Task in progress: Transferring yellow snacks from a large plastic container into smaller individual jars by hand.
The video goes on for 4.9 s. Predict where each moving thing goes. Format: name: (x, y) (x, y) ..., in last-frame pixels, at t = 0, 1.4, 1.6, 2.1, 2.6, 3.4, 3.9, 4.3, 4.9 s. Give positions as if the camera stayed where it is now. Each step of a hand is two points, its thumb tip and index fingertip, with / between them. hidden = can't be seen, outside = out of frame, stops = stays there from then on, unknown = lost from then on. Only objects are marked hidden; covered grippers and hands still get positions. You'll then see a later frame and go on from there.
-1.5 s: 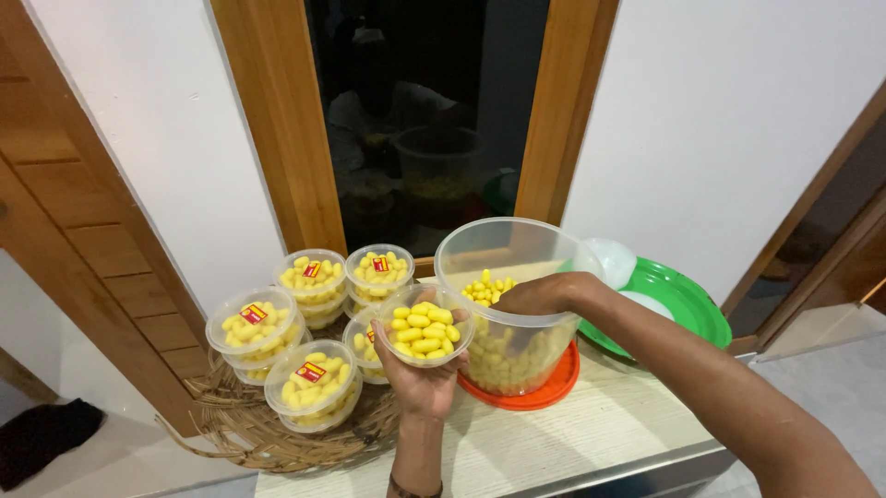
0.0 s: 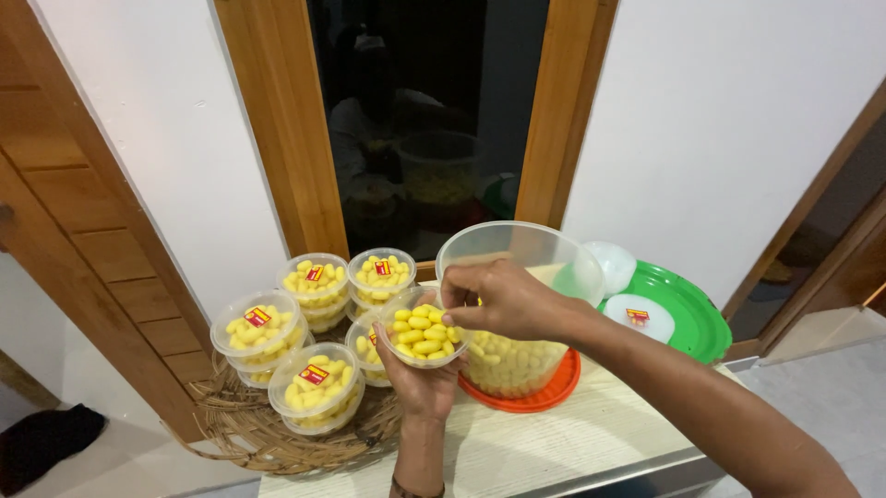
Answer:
yellow oval snack: hidden hidden hidden (437, 284) (437, 282) (396, 328) hidden hidden hidden
right hand: (445, 319)/(454, 315) (480, 341)/(478, 327) (495, 349)/(486, 333) (496, 312)/(500, 319) (444, 286)/(436, 277) (407, 332)/(403, 327) (423, 308)/(413, 305) (476, 259)/(507, 271) (511, 329)/(509, 338)

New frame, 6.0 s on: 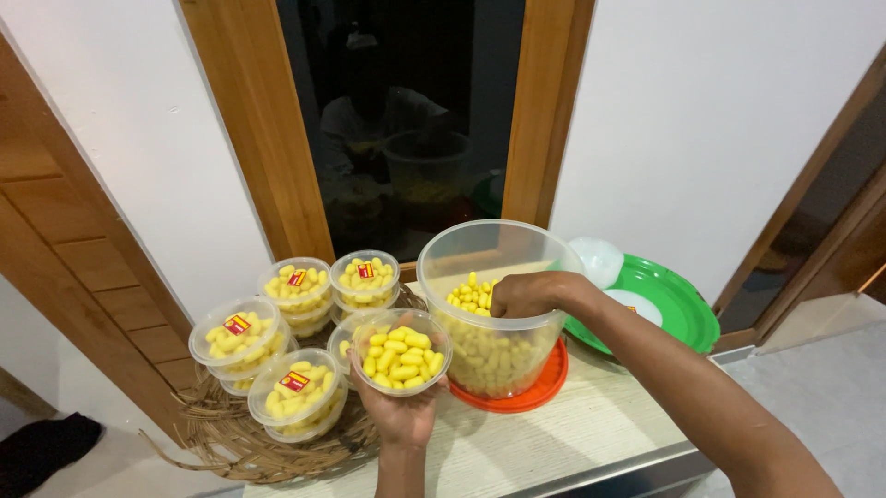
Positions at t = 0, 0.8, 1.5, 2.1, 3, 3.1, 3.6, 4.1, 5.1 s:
small clear plastic jar of yellow snacks, without lid: (401, 354) (410, 352) (415, 349) (415, 351) (413, 353) (412, 352) (419, 348) stops
left hand: (349, 353)/(411, 318) (359, 350)/(414, 319) (364, 348)/(420, 315) (363, 351)/(417, 316) (361, 352)/(422, 315) (362, 352)/(419, 315) (368, 347)/(427, 312) stops
right hand: (501, 326)/(516, 333) (456, 302)/(441, 297) (450, 340)/(445, 336) (476, 258)/(470, 259) (505, 338)/(501, 340) (507, 340)/(504, 340) (512, 314)/(516, 313) (481, 266)/(471, 267) (449, 332)/(438, 332)

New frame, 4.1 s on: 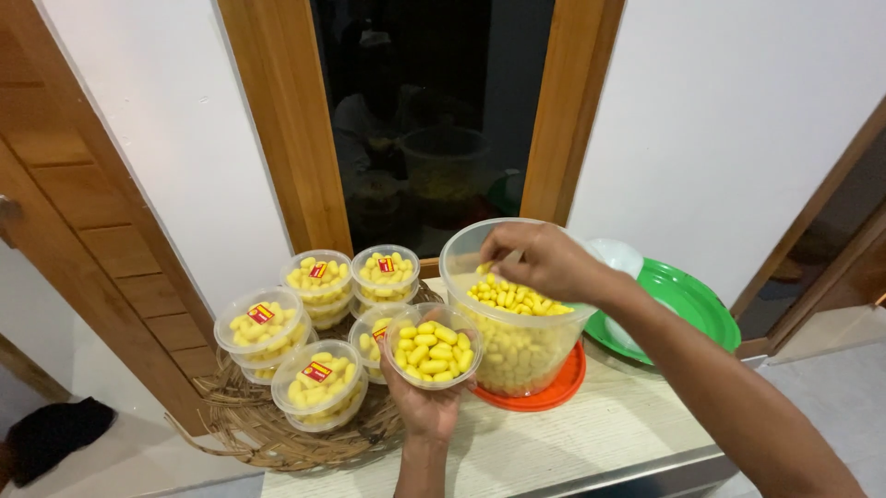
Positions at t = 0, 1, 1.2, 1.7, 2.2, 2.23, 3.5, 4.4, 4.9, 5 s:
right hand: (495, 267)/(485, 268) (463, 332)/(451, 332) (475, 292)/(464, 286) (497, 320)/(494, 330) (493, 320)/(498, 336) (496, 319)/(501, 334) (421, 352)/(411, 342) (442, 347)/(432, 324) (493, 292)/(492, 299) (490, 297)/(492, 310)

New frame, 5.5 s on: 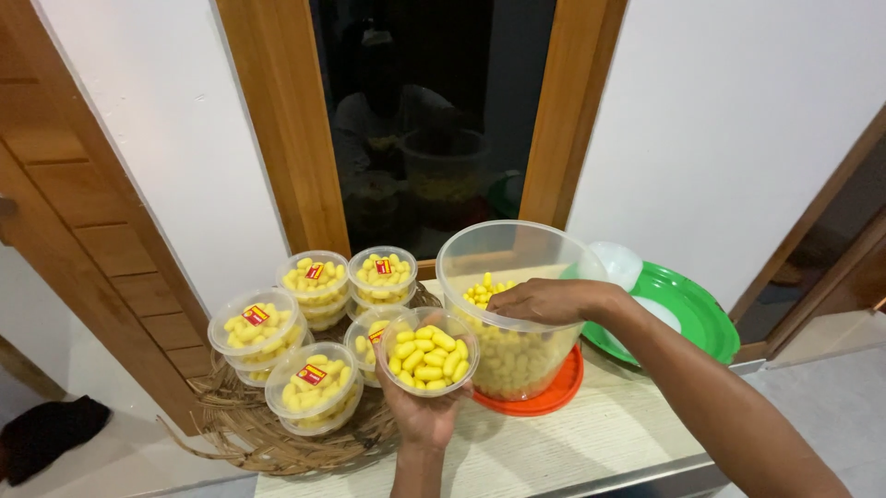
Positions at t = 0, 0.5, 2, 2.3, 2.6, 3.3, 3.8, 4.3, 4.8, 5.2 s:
small clear plastic jar of yellow snacks, without lid: (428, 354) (413, 371) (411, 383) (412, 380) (412, 379) (421, 371) stops
left hand: (377, 347)/(439, 315) (370, 366)/(418, 342) (364, 373)/(428, 345) (364, 370)/(428, 342) (364, 369)/(425, 340) (372, 363)/(426, 333) stops
right hand: (491, 309)/(480, 318) (500, 320)/(493, 335) (491, 296)/(527, 304) (494, 293)/(528, 301) (493, 292)/(525, 306) (498, 275)/(505, 273) (429, 373)/(425, 363) (429, 359)/(414, 352) (489, 299)/(490, 313) (488, 333)/(480, 331)

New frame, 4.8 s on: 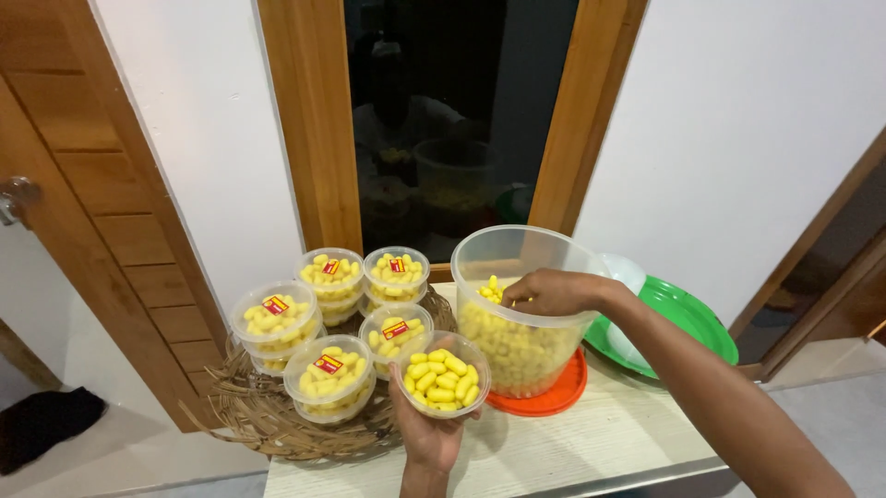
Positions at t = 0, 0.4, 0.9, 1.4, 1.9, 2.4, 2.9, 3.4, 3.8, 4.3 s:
yellow oval snack: hidden hidden hidden hidden hidden (465, 333) (466, 344) (466, 353) stops
right hand: (511, 310)/(510, 323) (510, 342)/(499, 341) (497, 327)/(492, 333) (514, 322)/(519, 325) (513, 284)/(504, 280) (472, 344)/(452, 330) (460, 359)/(458, 338) (509, 263)/(500, 262) (527, 312)/(515, 300) (532, 343)/(528, 345)

